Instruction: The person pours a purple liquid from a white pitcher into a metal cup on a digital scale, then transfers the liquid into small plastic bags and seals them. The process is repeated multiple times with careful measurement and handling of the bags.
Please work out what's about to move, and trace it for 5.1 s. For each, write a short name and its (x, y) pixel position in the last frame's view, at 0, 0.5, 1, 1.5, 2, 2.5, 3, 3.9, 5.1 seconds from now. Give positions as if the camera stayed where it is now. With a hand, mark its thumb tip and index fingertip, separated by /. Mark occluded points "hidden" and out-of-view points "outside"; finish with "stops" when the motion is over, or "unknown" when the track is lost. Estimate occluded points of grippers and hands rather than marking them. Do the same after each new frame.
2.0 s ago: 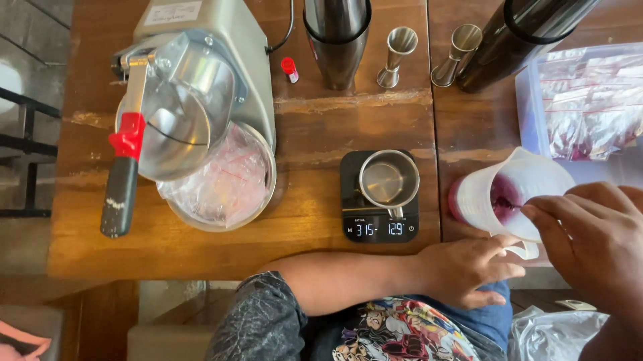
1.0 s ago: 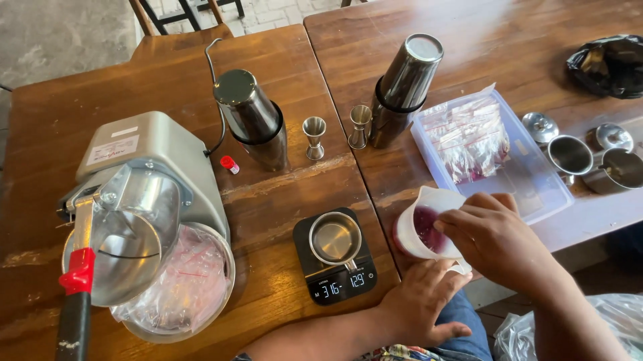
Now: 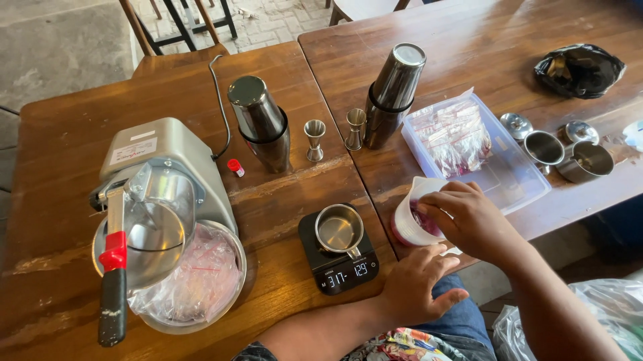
metal spoon: hidden hidden hidden hidden hidden (434, 218) (421, 208) (422, 212) (441, 225)
left hand: (464, 292)/(456, 259) (458, 284)/(453, 257) (459, 283)/(453, 262) (457, 278)/(451, 264) (460, 285)/(452, 266) (456, 283)/(452, 263) (452, 279)/(450, 266) (455, 279)/(442, 273) (466, 322)/(445, 313)
right hand: (426, 210)/(421, 210) (426, 213)/(421, 213) (422, 214)/(429, 224) (423, 212)/(432, 224) (433, 212)/(441, 220) (433, 202)/(445, 212) (430, 205)/(430, 206) (425, 203)/(427, 210) (451, 227)/(452, 221)

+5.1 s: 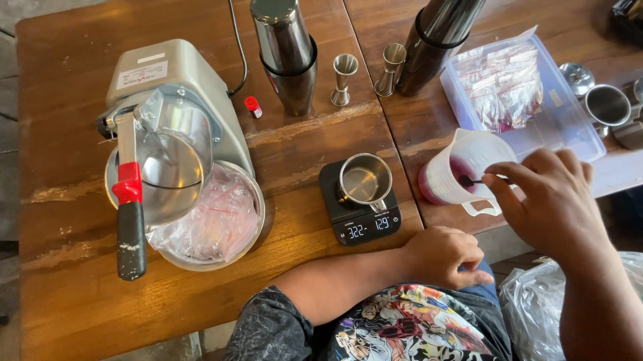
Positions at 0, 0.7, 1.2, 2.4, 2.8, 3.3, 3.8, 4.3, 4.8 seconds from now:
white plastic pitcher: (466, 170) (457, 162) (436, 169) (420, 173) (421, 172) (422, 173) (432, 179) stops
metal spoon: (478, 182) (481, 179) (466, 181) (451, 159) (453, 159) (457, 161) (471, 170) (459, 161) (462, 161)
left hand: (489, 281)/(466, 271) (470, 310)/(459, 293) (478, 305)/(473, 293) (479, 305)/(471, 294) (479, 304)/(472, 293) stops
right hand: (490, 185)/(491, 178) (490, 171)/(479, 177) (467, 157)/(467, 165) (440, 162)/(444, 167) (441, 162)/(445, 169) (446, 163)/(448, 171) (456, 169)/(459, 176) (446, 163)/(450, 173) (451, 163)/(454, 172)

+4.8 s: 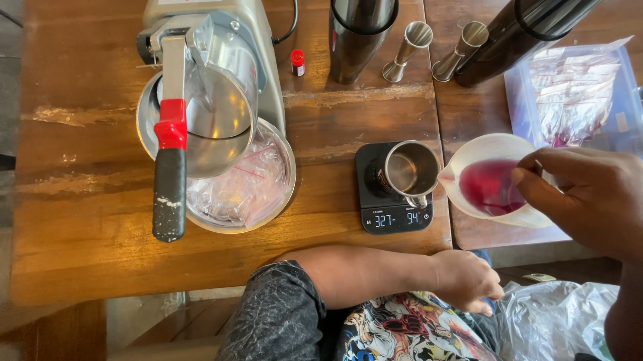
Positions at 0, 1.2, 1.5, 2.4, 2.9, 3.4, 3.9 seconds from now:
white plastic pitcher: (492, 179) (504, 191) stops
metal spoon: (535, 170) (528, 206) (521, 176) (516, 195) (514, 182) (513, 181) (508, 199)
right hand: (521, 170)/(521, 180) (556, 208)/(561, 194) (536, 182)/(533, 180) (535, 187)/(527, 187) (530, 187)/(525, 185) (528, 187)/(521, 183) (524, 199)/(516, 203)

